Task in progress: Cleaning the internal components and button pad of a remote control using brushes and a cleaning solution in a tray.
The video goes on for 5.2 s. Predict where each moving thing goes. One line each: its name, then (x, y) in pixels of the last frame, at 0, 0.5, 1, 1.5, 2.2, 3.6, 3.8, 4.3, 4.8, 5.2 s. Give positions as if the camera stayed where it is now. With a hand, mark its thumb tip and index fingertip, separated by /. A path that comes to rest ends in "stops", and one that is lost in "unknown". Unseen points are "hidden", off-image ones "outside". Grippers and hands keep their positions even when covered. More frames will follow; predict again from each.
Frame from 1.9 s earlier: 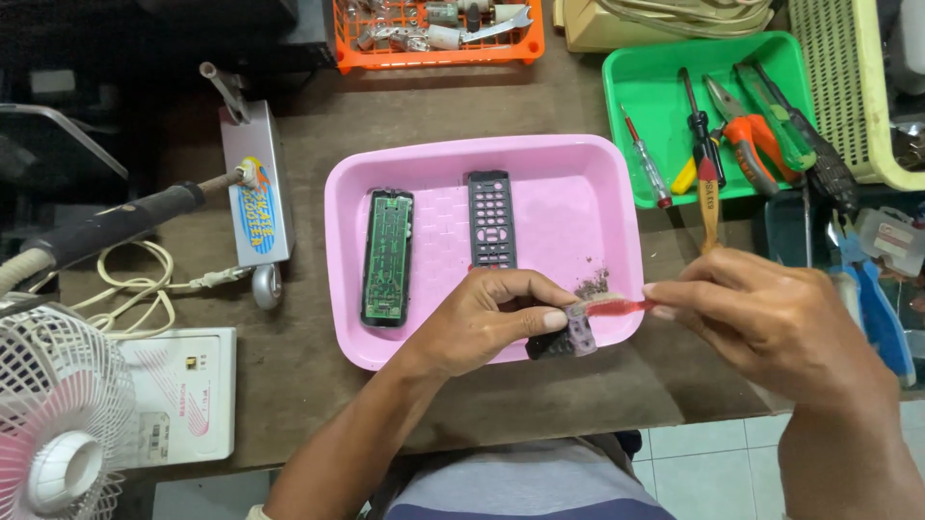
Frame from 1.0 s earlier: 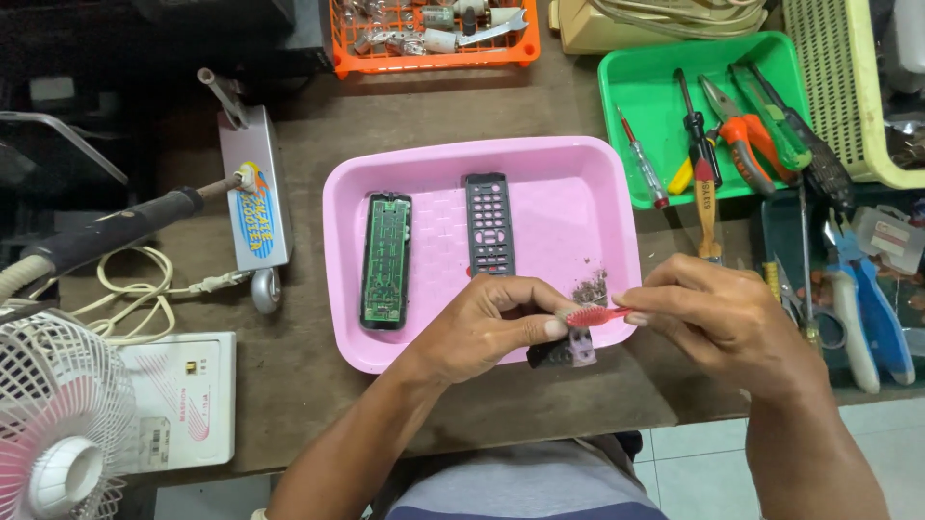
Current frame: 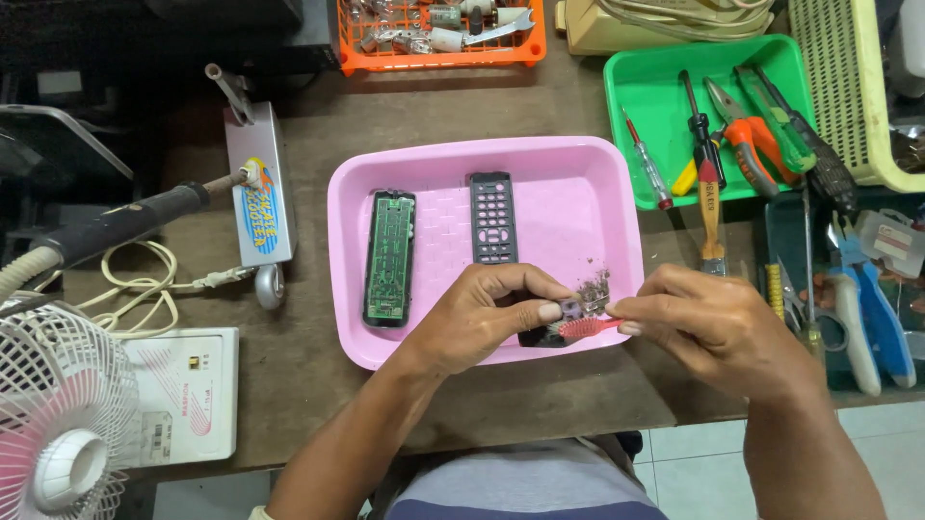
red toothbrush: (604, 325) (610, 326) (611, 316) (609, 319) (621, 303) (652, 326) (651, 314) (706, 268) (711, 181) (679, 196)
black rubber button pad: (558, 325) (562, 332) (560, 335) (560, 332) (568, 332) (578, 314) (583, 319) (599, 267) (601, 218) (578, 231)
left hand: (558, 311)/(573, 299) (566, 315)/(579, 306) (564, 314)/(576, 305) (564, 312)/(579, 301) (568, 313)/(581, 304) (565, 302)/(566, 290) (566, 308)/(560, 302) (567, 309)/(565, 291) (487, 220)/(513, 186) (565, 237)/(576, 186)
right hand: (637, 323)/(610, 307) (639, 328)/(616, 309) (639, 322)/(618, 305) (639, 320)/(615, 308) (645, 311)/(624, 294) (609, 338)/(605, 303) (605, 330)/(598, 300) (621, 270)/(636, 243) (629, 194)/(634, 178) (600, 215)/(598, 204)

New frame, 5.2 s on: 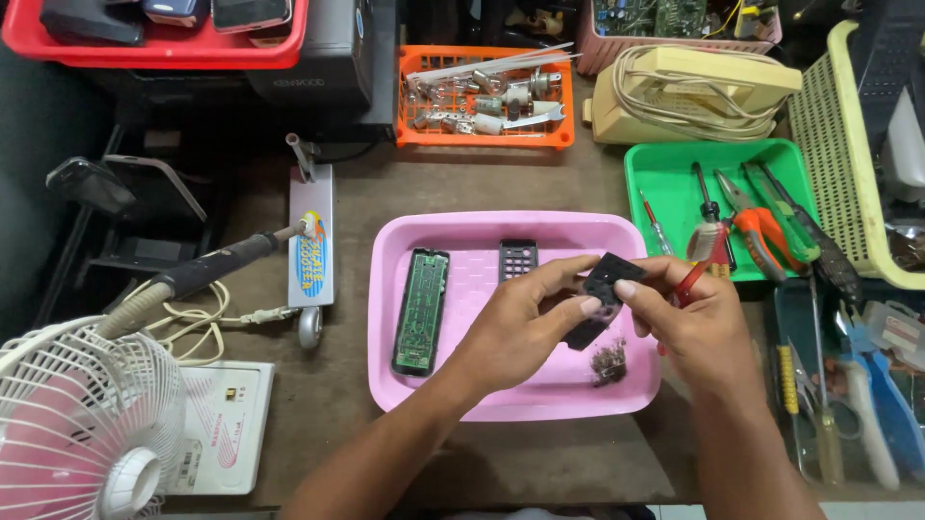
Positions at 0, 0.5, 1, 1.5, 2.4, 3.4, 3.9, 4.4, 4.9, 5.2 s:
red toothbrush: (694, 276) (635, 261) (647, 285) (595, 366) (720, 298) (615, 262) (612, 278) (577, 321) (605, 302) (586, 304)
black rubber button pad: (601, 299) (561, 306) (589, 330) (574, 398) (644, 344) (587, 293) (476, 281) (459, 348) (466, 346) (471, 332)
remote front cover with button holes: (517, 270) (517, 270) (517, 270) (517, 270) (486, 292) (475, 281) stops
left hand: (591, 304)/(601, 260) (561, 290)/(577, 272) (564, 287)/(589, 280) (530, 276)/(615, 241) (568, 325)/(566, 293) (560, 294)/(566, 297) (483, 290)/(483, 289) (461, 345)/(468, 343) (470, 344)/(478, 335) (473, 333)/(482, 326)
right hand: (622, 286)/(620, 276) (642, 264)/(615, 281) (605, 299)/(606, 293) (571, 383)/(573, 370) (663, 309)/(642, 295) (625, 282)/(611, 256) (632, 293)/(618, 280) (595, 304)/(583, 310) (635, 285)/(620, 298) (613, 297)/(598, 300)

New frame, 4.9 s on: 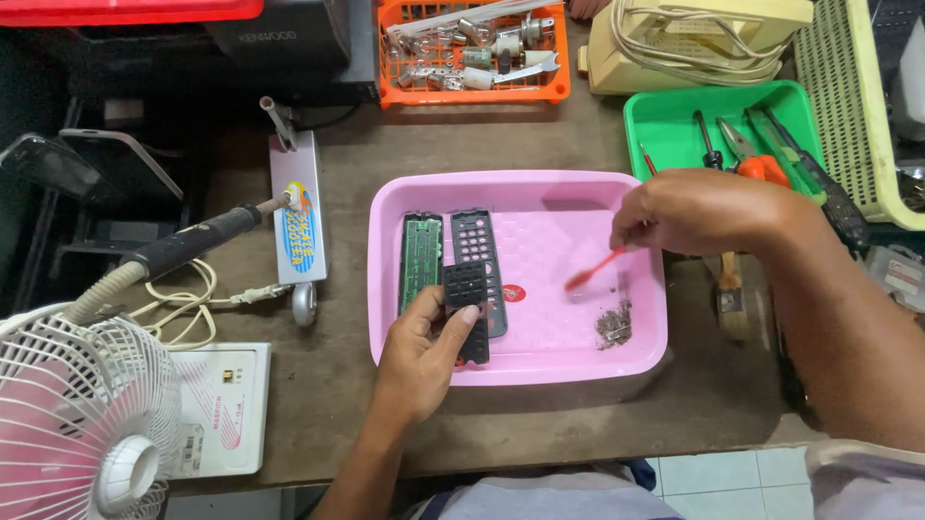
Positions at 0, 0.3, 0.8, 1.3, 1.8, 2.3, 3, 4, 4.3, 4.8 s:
red toothbrush: (607, 260) (588, 262) (655, 234) (625, 256) (588, 266) (573, 260) (591, 250) (578, 271) (596, 245) (599, 250)
black rubber button pad: (467, 312) (471, 297) (587, 278) (560, 275) (548, 263) (551, 269) (543, 259) (537, 260) (542, 261) (555, 270)
left hand: (471, 310)/(478, 300) (473, 298)/(482, 290) (579, 260)/(596, 243) (546, 249)/(564, 247) (539, 247)/(538, 246) (540, 256)/(538, 246) (531, 245)/(535, 232) (532, 248)/(539, 245) (533, 246)/(538, 235) (528, 245)/(554, 240)
right hand: (637, 240)/(622, 255) (615, 253)/(600, 258) (670, 243)/(662, 249) (641, 263)/(631, 267) (596, 270)/(573, 239) (576, 267)/(550, 239) (595, 261)/(572, 230) (582, 285)/(560, 241) (600, 255)/(581, 218) (602, 260)/(593, 236)

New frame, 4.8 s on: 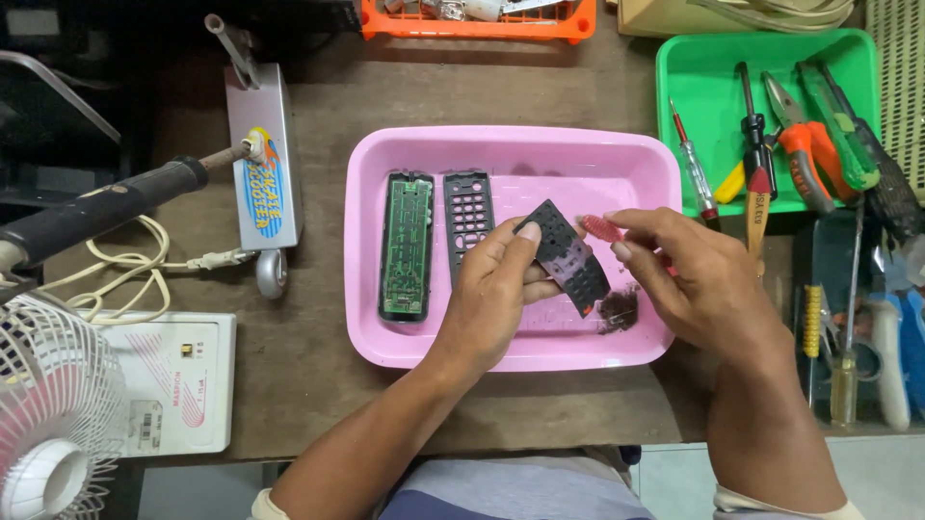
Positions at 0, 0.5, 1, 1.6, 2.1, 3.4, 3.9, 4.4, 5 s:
red toothbrush: (619, 237) (593, 275) (586, 267) (597, 278) (596, 298) (633, 277) (607, 259) (620, 244) (578, 276)
black rubber button pad: (565, 257) (573, 285) (571, 280) (574, 291) (572, 290) (592, 279) (593, 286) (593, 280) (572, 291)
left hand: (535, 228)/(566, 220) (552, 243)/(576, 251) (554, 242)/(578, 253) (558, 248)/(580, 266) (559, 249)/(589, 255) (593, 286)/(597, 237) (587, 291)/(601, 253) (588, 271)/(607, 247) (552, 247)/(576, 269)
right hand: (622, 249)/(613, 219) (625, 290)/(587, 256) (613, 282)/(586, 248) (630, 290)/(594, 260) (633, 306)/(596, 286) (646, 275)/(637, 275) (613, 263)/(624, 270) (618, 251)/(615, 234) (596, 283)/(577, 270)

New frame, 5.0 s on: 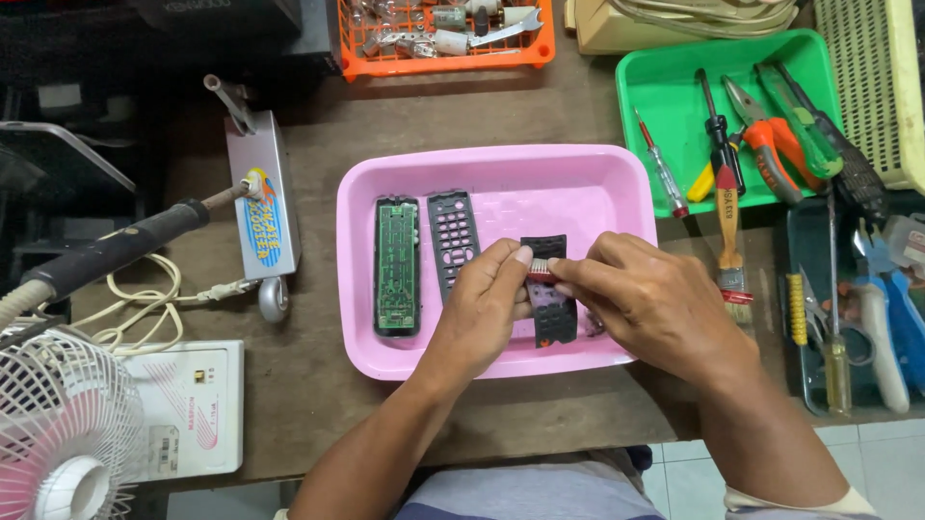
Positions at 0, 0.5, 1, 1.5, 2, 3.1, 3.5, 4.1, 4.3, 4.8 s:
red toothbrush: (552, 277) (548, 299) (541, 288) (557, 266) (550, 295) (646, 260) (598, 266) (619, 240) (578, 281) (581, 276)
black rubber button pad: (549, 292) (547, 287) (546, 264) (544, 263) (536, 256) (556, 243) (535, 242) (522, 238) (532, 243) (525, 238)
left hand: (527, 252)/(551, 271) (520, 250)/(544, 271) (510, 239)/(544, 249) (518, 243)/(530, 260) (499, 237)/(511, 256) (552, 265)/(572, 242) (546, 256)/(561, 244) (524, 251)/(547, 233) (540, 254)/(561, 245) (537, 258)/(552, 259)
right hand: (570, 283)/(551, 272) (575, 304)/(559, 308) (573, 295)/(551, 290) (587, 277)/(558, 252) (580, 302)/(548, 289) (602, 272)/(656, 287) (606, 274)/(614, 286) (626, 250)/(623, 247) (584, 295)/(578, 286) (585, 288)/(595, 284)

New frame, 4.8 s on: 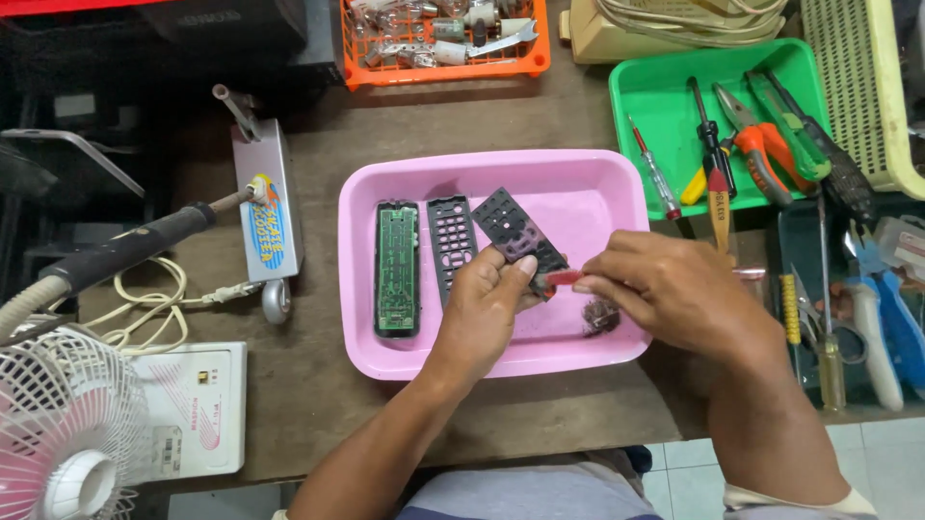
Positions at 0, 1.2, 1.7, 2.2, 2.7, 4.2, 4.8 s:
red toothbrush: (575, 277) (685, 214) (633, 225) (559, 212) (526, 207) (603, 215) (605, 223)
black rubber button pad: (520, 241) (616, 229) (465, 230) (395, 349) (419, 357) (543, 244) (548, 273)
left hand: (533, 260)/(547, 261) (531, 266)/(541, 233) (472, 248)/(471, 218) (400, 357)/(403, 337) (421, 363)/(431, 344) (541, 243)/(554, 210) (544, 252)/(564, 229)
right hand: (580, 289)/(589, 286) (634, 233)/(646, 240) (641, 244)/(626, 227) (572, 218)/(561, 206) (546, 211)/(530, 204) (613, 222)/(602, 218) (638, 236)/(604, 206)

